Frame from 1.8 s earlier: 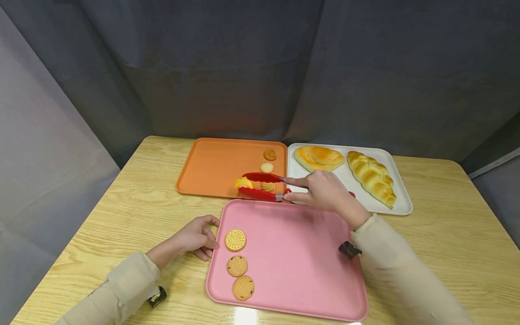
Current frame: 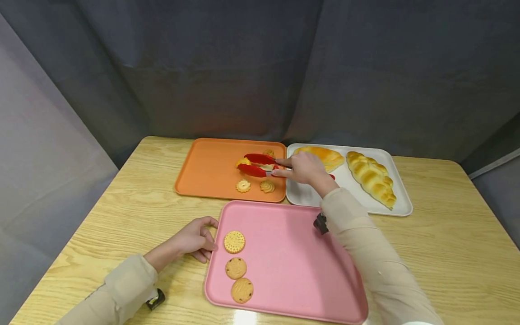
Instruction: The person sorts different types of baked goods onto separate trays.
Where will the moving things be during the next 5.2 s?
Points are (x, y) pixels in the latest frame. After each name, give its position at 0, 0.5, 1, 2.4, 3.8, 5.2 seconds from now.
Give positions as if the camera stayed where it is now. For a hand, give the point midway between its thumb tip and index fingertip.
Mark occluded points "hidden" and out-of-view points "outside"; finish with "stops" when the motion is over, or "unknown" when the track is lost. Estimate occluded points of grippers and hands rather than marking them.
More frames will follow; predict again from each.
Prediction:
red kitchen tongs: (273, 168) (273, 170) (274, 171) (289, 208) (281, 240) (279, 229)
round yellow dotted cracker: (234, 242) (234, 242) (234, 242) (234, 242) (234, 242) (238, 228)
right hand: (282, 168) (282, 170) (283, 171) (300, 208) (290, 239) (287, 228)

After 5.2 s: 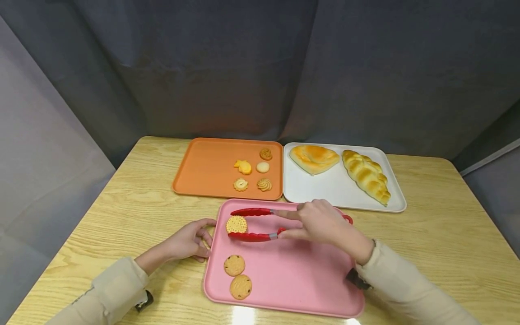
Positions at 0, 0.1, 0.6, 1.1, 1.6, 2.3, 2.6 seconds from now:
red kitchen tongs: (276, 226) (277, 223) (279, 209) (279, 194) (279, 178) (278, 161) hidden
round yellow dotted cracker: (236, 226) (237, 223) (240, 207) (244, 190) (247, 175) (249, 158) hidden
right hand: (284, 224) (285, 222) (287, 208) (287, 193) (288, 178) (287, 162) unknown

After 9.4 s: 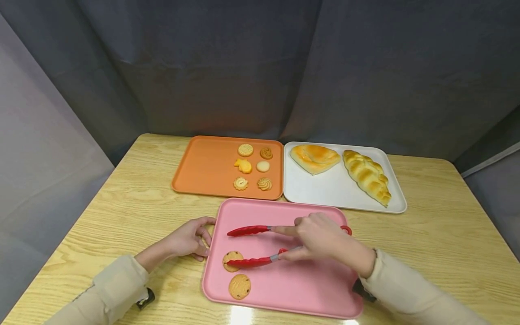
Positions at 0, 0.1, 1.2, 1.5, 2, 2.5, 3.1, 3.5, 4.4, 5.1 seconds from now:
red kitchen tongs: (275, 245) (276, 242) (275, 249) (276, 246) (278, 237) (278, 221) (272, 207) (266, 194) (253, 181) (250, 181)
small chocolate chip cookie: (232, 261) (233, 258) (234, 257) (234, 253) (235, 241) (235, 223) (231, 206) (228, 193) (220, 179) (220, 181)
right hand: (282, 242) (283, 241) (282, 247) (284, 245) (286, 236) (286, 220) (280, 206) (274, 194) (261, 180) (257, 181)

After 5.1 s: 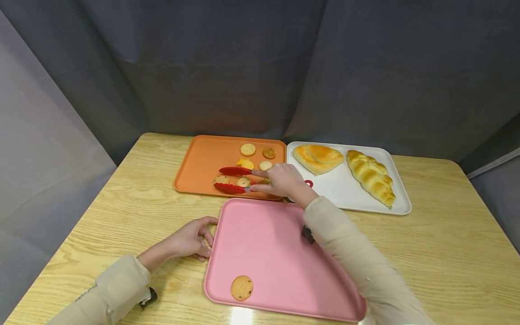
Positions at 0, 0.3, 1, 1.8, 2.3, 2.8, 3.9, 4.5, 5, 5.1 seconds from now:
red kitchen tongs: (253, 181) (253, 181) (264, 197) (284, 219) (293, 231) (300, 244) (300, 267) (286, 270) stops
right hand: (259, 181) (259, 181) (272, 197) (292, 219) (301, 231) (306, 243) (307, 266) (295, 268) stops

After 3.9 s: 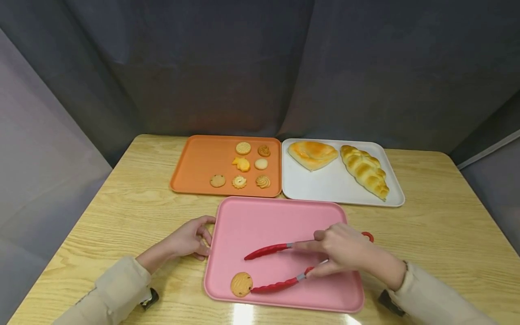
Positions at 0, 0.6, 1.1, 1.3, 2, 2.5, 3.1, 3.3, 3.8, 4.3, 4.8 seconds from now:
red kitchen tongs: (297, 262) (285, 265) (284, 267) (284, 267) (287, 249) (288, 233) (284, 213) (282, 206) (276, 185) (270, 169) (261, 157)
ridged chocolate chip cookie: (241, 284) (241, 284) (242, 284) (242, 283) (245, 261) (245, 241) (241, 218) (240, 210) (235, 188) (231, 172) (223, 160)
right hand: (305, 260) (293, 263) (292, 265) (292, 265) (296, 247) (296, 231) (291, 212) (289, 205) (284, 184) (278, 169) (269, 159)

